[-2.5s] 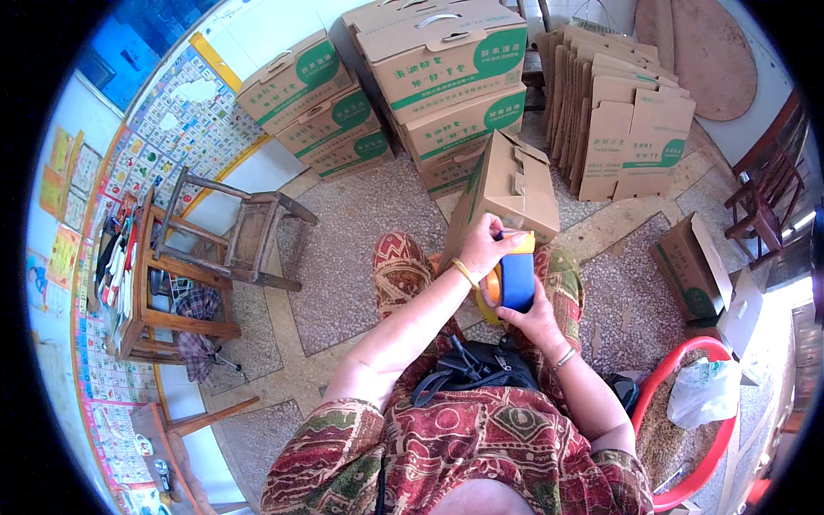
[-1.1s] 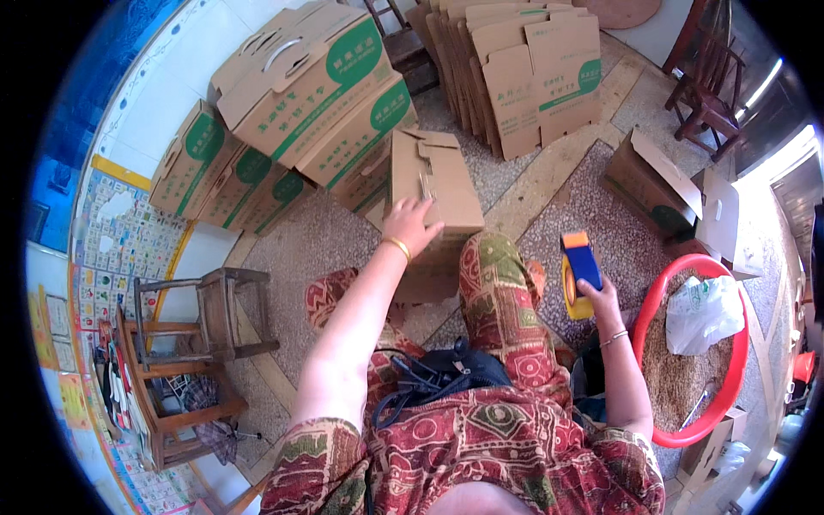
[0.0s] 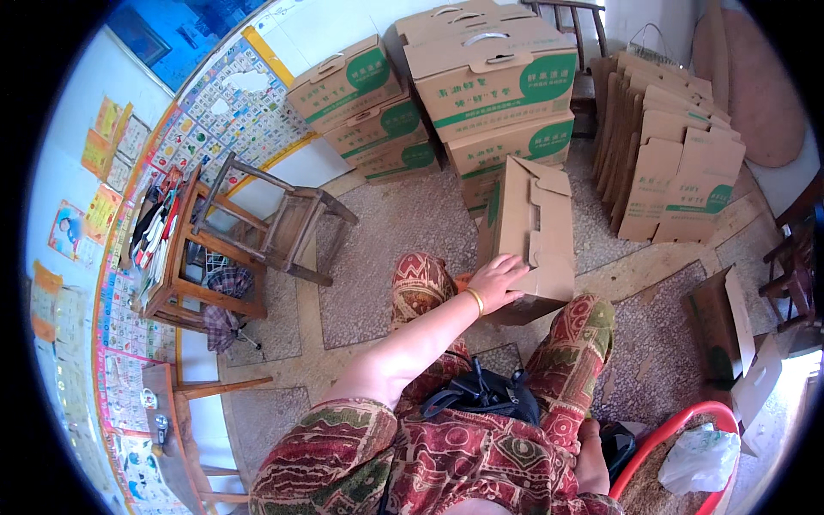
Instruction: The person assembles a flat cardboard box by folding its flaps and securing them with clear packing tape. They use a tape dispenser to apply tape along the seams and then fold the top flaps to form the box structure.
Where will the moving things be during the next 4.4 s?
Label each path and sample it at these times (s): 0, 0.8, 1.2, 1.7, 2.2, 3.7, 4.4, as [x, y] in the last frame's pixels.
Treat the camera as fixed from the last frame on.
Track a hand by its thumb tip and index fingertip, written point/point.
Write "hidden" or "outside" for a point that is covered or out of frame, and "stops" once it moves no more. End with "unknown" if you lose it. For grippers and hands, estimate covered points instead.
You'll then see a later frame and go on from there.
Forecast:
brown cardboard box with green print: [528, 236] [521, 243] [521, 246] [532, 261] [552, 275] [556, 272] [561, 270]
left hand: [521, 295]/[526, 267] [500, 300]/[508, 273] [498, 275]/[475, 245] [499, 284]/[494, 263] [520, 317]/[513, 285] [520, 317]/[515, 291] [526, 320]/[525, 295]
right hand: [583, 414]/[583, 413] [557, 281]/[560, 281] [538, 301]/[543, 296] [547, 319]/[561, 305] [551, 306]/[590, 290] [539, 309]/[546, 291] [535, 317]/[550, 292]

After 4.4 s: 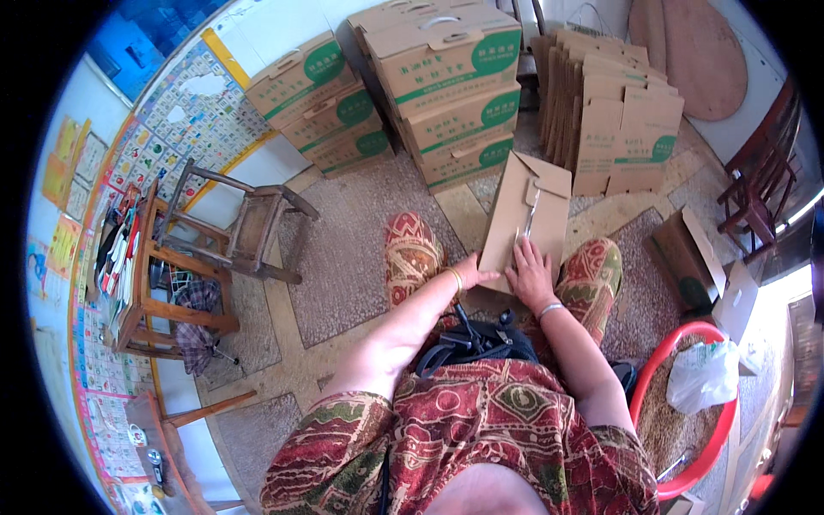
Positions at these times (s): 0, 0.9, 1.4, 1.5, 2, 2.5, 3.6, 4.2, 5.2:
brown cardboard box with green print: [525, 223] [522, 224] [526, 228] [523, 225] [526, 228] [523, 233] [513, 235] [520, 237] [525, 252]
left hand: [499, 277]/[493, 256] [499, 279]/[493, 255] [501, 280]/[496, 257] [498, 280]/[496, 257] [498, 278]/[493, 256] [491, 279]/[485, 257] [482, 256]/[459, 241] [490, 264]/[467, 246] [491, 274]/[469, 253]
right hand: [509, 271]/[518, 245] [506, 276]/[516, 250] [508, 274]/[520, 247] [508, 273]/[519, 247] [517, 267]/[526, 239] [540, 254]/[543, 260] [527, 269]/[540, 268] [507, 259]/[504, 252] [523, 247]/[541, 224]

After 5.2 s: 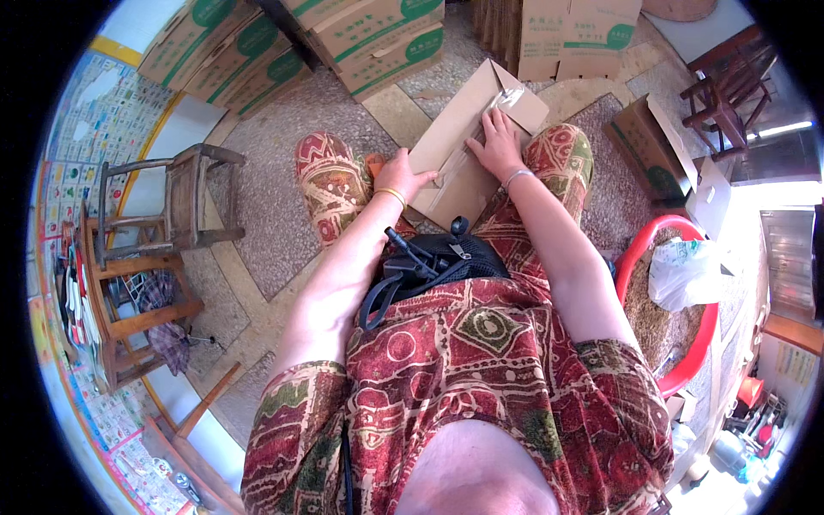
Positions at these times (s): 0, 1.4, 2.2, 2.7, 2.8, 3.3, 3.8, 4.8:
brown cardboard box with green print: [471, 145] [465, 141] [465, 81] [473, 39] [466, 36] [457, 41] [448, 47] [438, 51]
left hand: [436, 175]/[408, 156] [412, 179]/[409, 159] [461, 175]/[457, 134] [477, 212]/[482, 182] [469, 214]/[473, 196] [444, 216]/[458, 195] [255, 44]/[254, 28] [314, 207]/[287, 196]
right hand: [468, 141]/[486, 113] [506, 126]/[518, 130] [549, 127]/[531, 119] unknown

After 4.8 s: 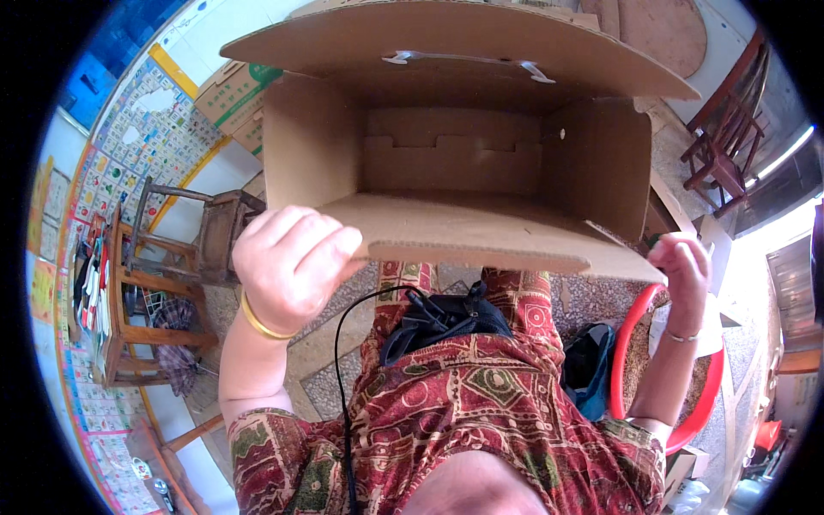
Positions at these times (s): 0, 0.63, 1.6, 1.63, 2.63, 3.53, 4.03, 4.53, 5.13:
brown cardboard box with green print: [457, 148] [458, 220] [476, 247] [477, 245] [491, 226] [495, 165] [486, 199] [526, 171] [534, 171]
left hand: [366, 251]/[349, 239] [375, 335]/[383, 315] [406, 375]/[418, 365] [406, 376]/[420, 365] [399, 384]/[418, 364] [392, 310]/[375, 301] [400, 317]/[358, 295] [422, 284]/[353, 251] [417, 277]/[358, 244]
right hand: [679, 243]/[663, 240] [535, 174]/[522, 155] [488, 184]/[469, 169] [487, 185]/[470, 170] [444, 191]/[425, 170] [432, 189]/[403, 166] [674, 133]/[647, 85] [676, 147]/[664, 120] [645, 122]/[632, 108]

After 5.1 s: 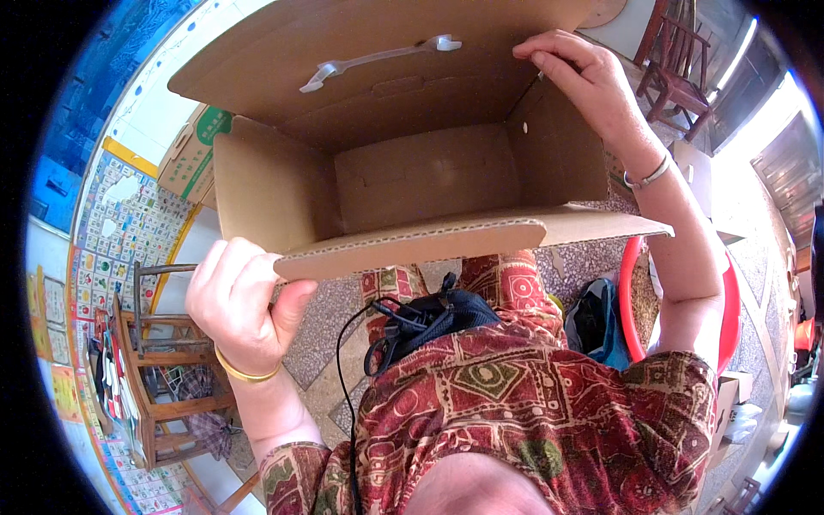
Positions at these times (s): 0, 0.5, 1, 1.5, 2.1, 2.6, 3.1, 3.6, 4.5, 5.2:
brown cardboard box with green print: [418, 148] [419, 123] [410, 119] [405, 104] [399, 125] [387, 122] [397, 113] [401, 119] [401, 153] [412, 134]
left hand: [326, 277]/[283, 264] [307, 184]/[263, 207] [310, 169]/[265, 194] [325, 187]/[272, 208] [203, 269]/[188, 193] [220, 184]/[244, 134] [257, 184]/[259, 130] [264, 228]/[261, 152] [296, 205]/[295, 186] [258, 161]/[213, 108]
right hand: [538, 58]/[523, 51] [566, 56]/[552, 38] [582, 66]/[573, 40] [580, 59]/[578, 36] [567, 32]/[557, 14] [583, 27]/[581, 13] outside outside [566, 79]/[548, 63] [593, 72]/[583, 58]

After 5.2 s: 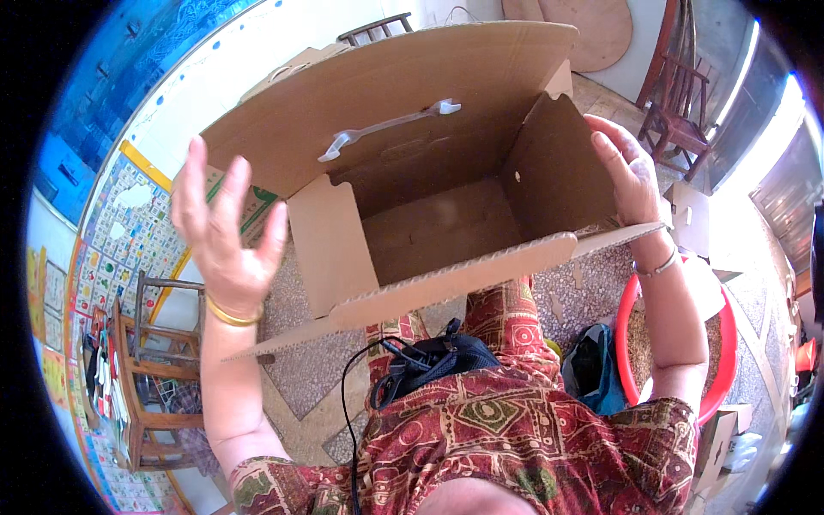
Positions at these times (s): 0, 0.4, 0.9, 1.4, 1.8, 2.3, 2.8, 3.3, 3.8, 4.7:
brown cardboard box with green print: [431, 193] [418, 172] [412, 210] [391, 212] [395, 226] [390, 195] [408, 236] [419, 254] [426, 253] [433, 267]
left hand: [286, 204]/[252, 149] [304, 167]/[280, 96] [387, 244]/[365, 156] [369, 252]/[372, 207] [321, 263]/[269, 217] [321, 221]/[297, 185] [313, 230]/[290, 209] [312, 229]/[295, 206] [315, 212]/[312, 198] [308, 210]/[314, 198]
right hand: [596, 134]/[588, 117] [590, 151]/[565, 126] [582, 183]/[531, 183] [523, 217]/[506, 208] [525, 224]/[510, 218] [526, 218]/[510, 211] [538, 239]/[523, 236] [556, 231]/[544, 226] [487, 212]/[449, 185] [461, 201]/[426, 174]

